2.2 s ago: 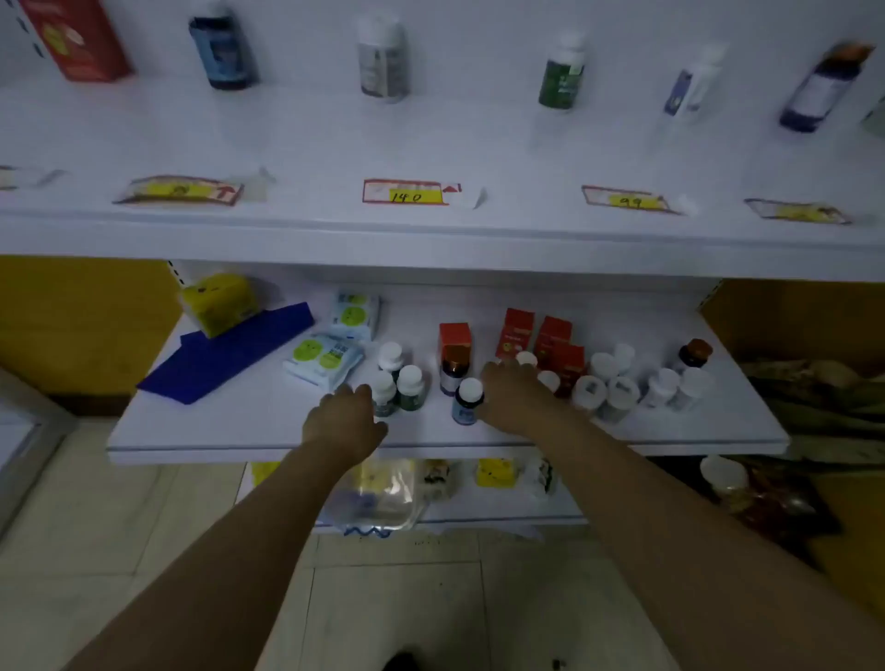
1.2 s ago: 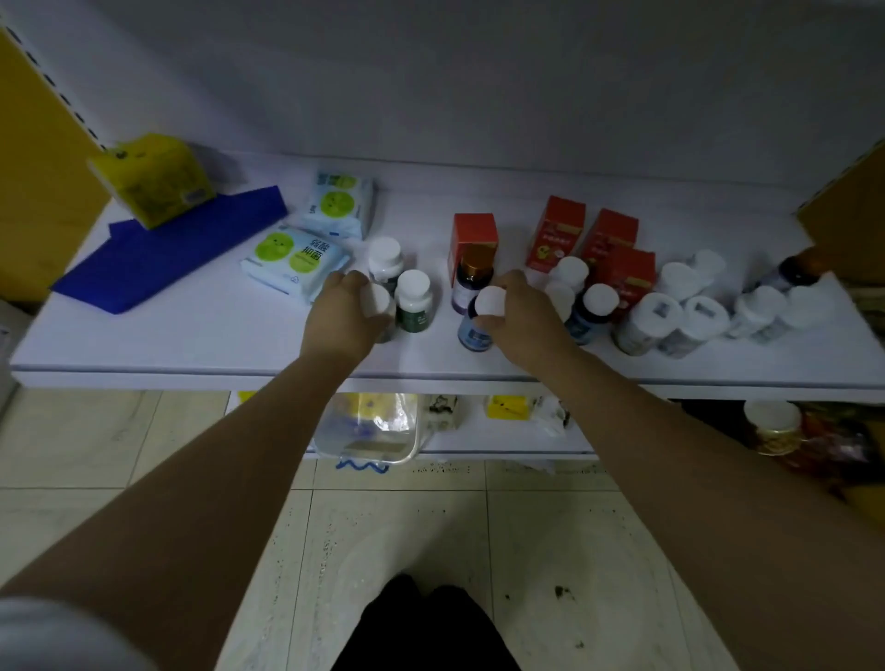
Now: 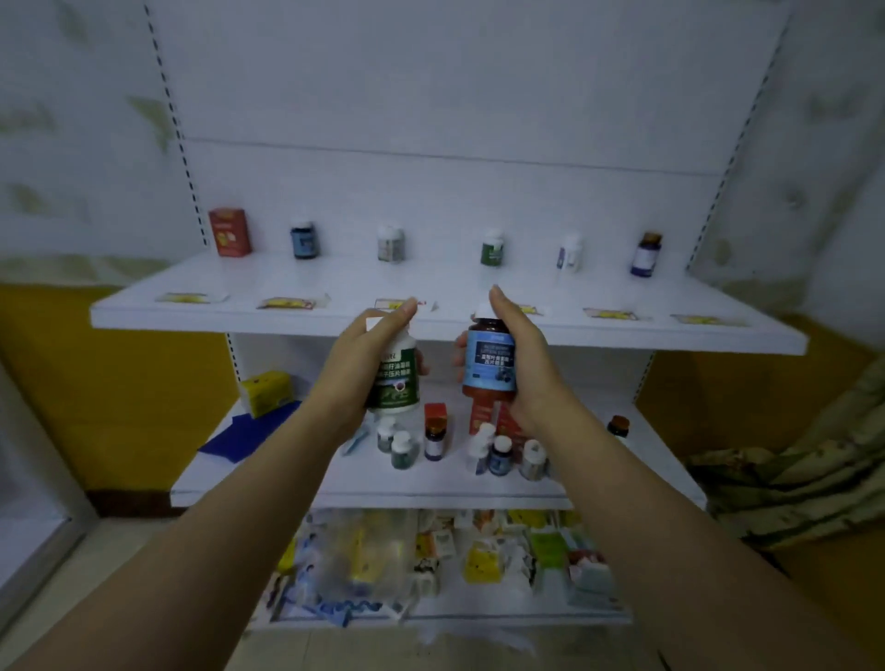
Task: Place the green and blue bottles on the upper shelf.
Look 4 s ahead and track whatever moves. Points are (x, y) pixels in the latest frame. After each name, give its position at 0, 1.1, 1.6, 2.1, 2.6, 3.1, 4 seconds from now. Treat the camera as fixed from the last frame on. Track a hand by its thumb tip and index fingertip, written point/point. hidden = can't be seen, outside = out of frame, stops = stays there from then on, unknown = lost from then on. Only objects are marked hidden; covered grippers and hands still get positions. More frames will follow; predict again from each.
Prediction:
green-label bottle with white cap: (394, 371) (376, 292) (234, 281) (237, 242) (240, 226) (244, 227) (267, 222)
dark bottle with blue label: (489, 353) (479, 289) (340, 274) (316, 235) (318, 250) (322, 240) (327, 240)
left hand: (418, 305)/(408, 329) (404, 231)/(397, 257) (255, 223)/(260, 247) (251, 200)/(255, 220) (258, 199)/(257, 214) (264, 205)/(262, 218) (290, 200)/(290, 209)
right hand: (484, 292)/(461, 316) (471, 224)/(453, 257) (317, 223)/(322, 239) (291, 233)/(308, 217) (303, 249)/(322, 235) (315, 245)/(331, 234) (352, 259)/(363, 253)

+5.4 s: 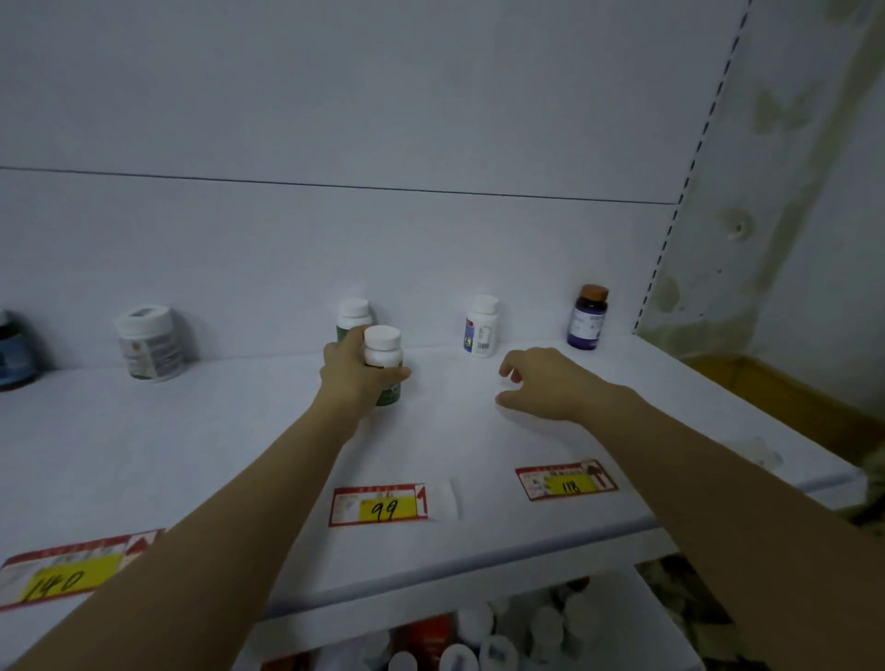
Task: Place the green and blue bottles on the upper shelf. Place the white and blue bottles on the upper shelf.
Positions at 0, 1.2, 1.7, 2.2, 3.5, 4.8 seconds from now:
green-label bottle with white cap: (383, 365) (398, 333) (388, 326) stops
left hand: (419, 370)/(385, 339) (324, 373)/(300, 357) (321, 369)/(302, 351) (338, 383)/(316, 358) outside outside
right hand: (494, 395)/(499, 370) (392, 363)/(404, 328) (382, 356)/(393, 325) (429, 373)/(439, 352) outside outside

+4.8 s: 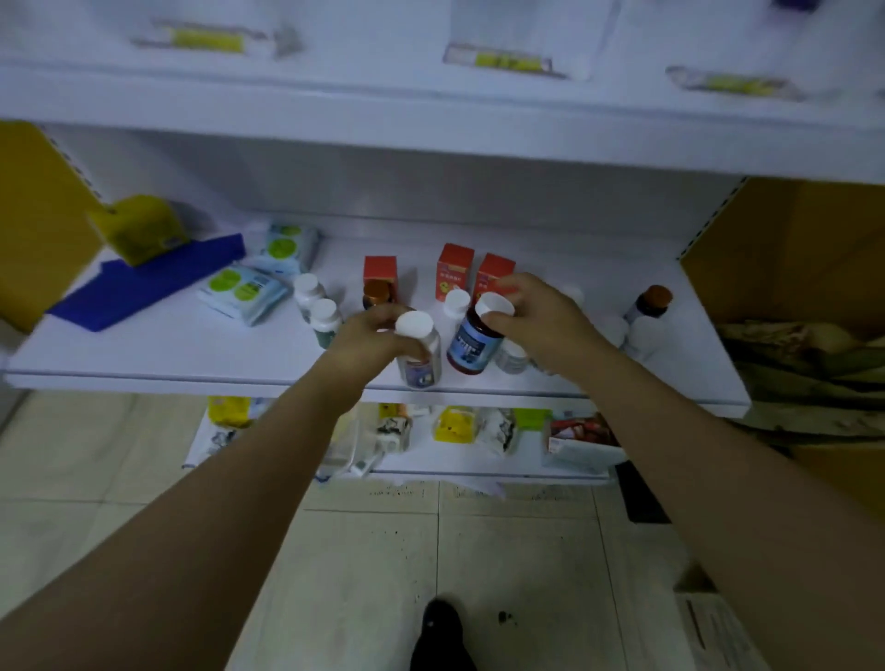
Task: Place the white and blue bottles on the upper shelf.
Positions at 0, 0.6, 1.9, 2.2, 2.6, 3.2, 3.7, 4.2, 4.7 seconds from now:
white bottle with blue-purple label: (418, 349) hidden hidden hidden hidden outside outside outside outside
dark bottle with blue label: (478, 335) hidden hidden hidden hidden outside outside outside outside

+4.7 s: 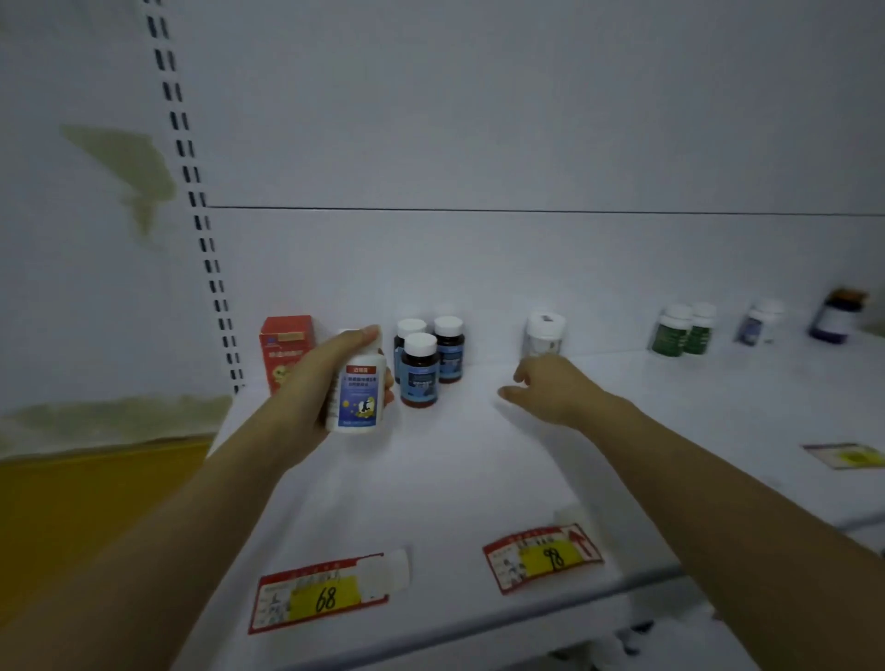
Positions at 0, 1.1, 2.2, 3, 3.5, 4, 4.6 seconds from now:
white bottle with blue-purple label: (358, 387) outside outside (807, 330) (780, 322) stops
left hand: (380, 332)/(388, 346) outside outside (799, 356)/(759, 340) (785, 355)/(746, 335) (808, 365)/(766, 343) outside
right hand: (497, 384)/(518, 378) outside outside (812, 338)/(800, 322) (784, 333)/(780, 316) (849, 350)/(831, 331) outside

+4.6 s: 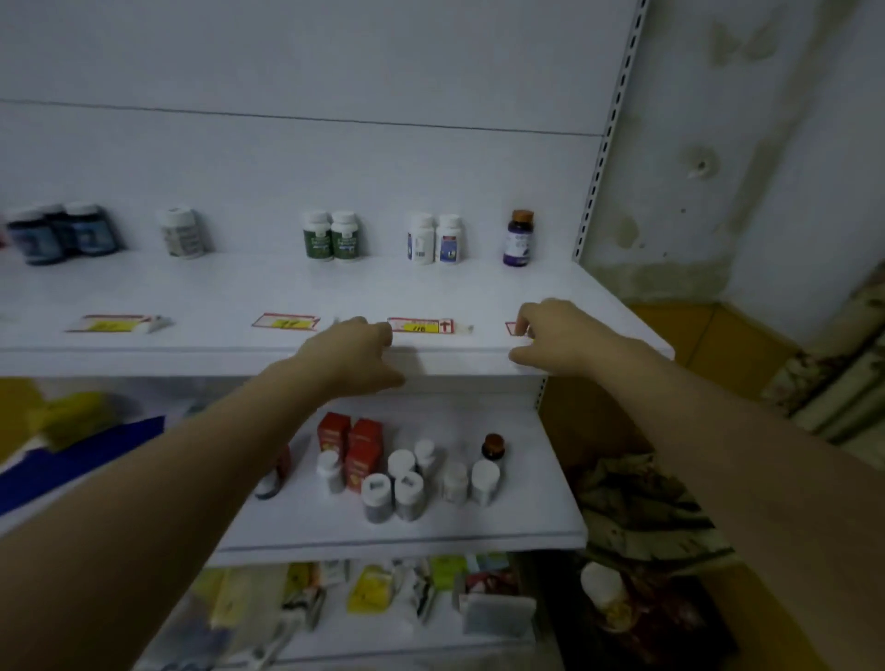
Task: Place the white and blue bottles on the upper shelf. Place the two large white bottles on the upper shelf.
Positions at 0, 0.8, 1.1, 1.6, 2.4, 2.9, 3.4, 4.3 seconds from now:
large white bottle: (376, 498) (376, 498) (376, 498) (383, 487) (307, 525) outside outside hidden
large white bottle: (409, 495) (409, 495) (409, 495) (413, 487) (401, 480) (361, 599) outside outside
left hand: (404, 377)/(388, 340) (352, 514)/(341, 480) (373, 511)/(360, 478) (390, 498)/(375, 478) (318, 508)/(338, 495) (144, 578)/(223, 606) unknown
right hand: (509, 351)/(516, 329) (422, 497)/(434, 466) (406, 501)/(419, 469) (397, 495)/(417, 463) (406, 451)/(379, 457) (339, 450)/(296, 517) outside unknown

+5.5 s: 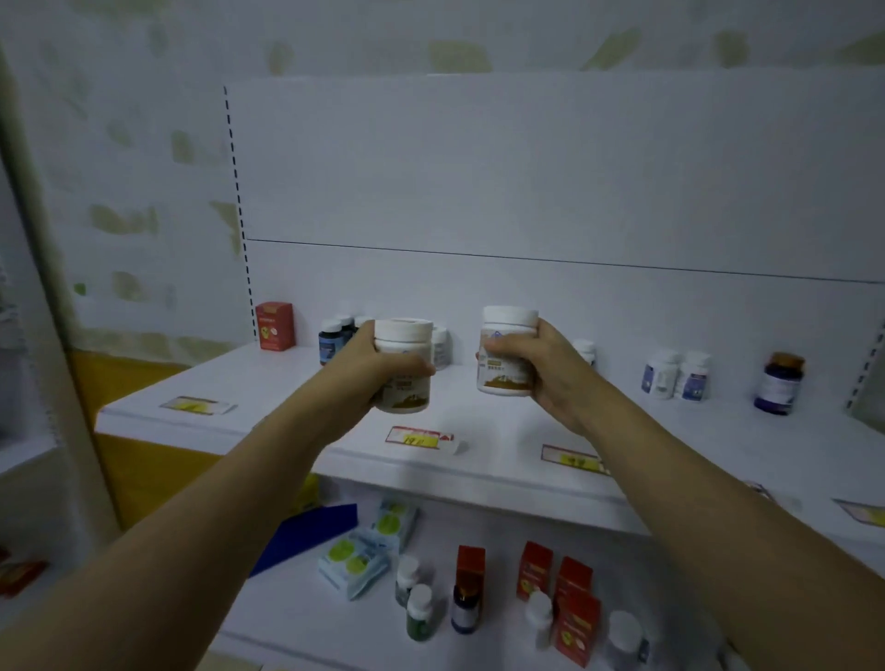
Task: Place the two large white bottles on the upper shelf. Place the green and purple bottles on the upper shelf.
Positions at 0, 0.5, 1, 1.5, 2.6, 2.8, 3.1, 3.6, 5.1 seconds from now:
large white bottle: (402, 365) (396, 345) (420, 356) (426, 352) (426, 353) (426, 353) (426, 353) (426, 353) hidden
large white bottle: (507, 351) (452, 340) (453, 359) (458, 348) (459, 348) (459, 348) (459, 348) (459, 348) hidden
left hand: (436, 372)/(429, 340) (412, 354)/(408, 327) (430, 366)/(420, 345) (436, 366)/(430, 354) (417, 379)/(405, 360) (403, 391)/(397, 373) (405, 430)/(398, 402) (401, 643)/(394, 600) (433, 612)/(421, 584)
right hand: (482, 344)/(486, 323) (437, 344)/(451, 319) (440, 369)/(458, 349) (447, 357)/(469, 344) (460, 377)/(479, 371) (459, 388)/(478, 379) (487, 437)/(505, 420) outside/(569, 659) (457, 596)/(470, 576)

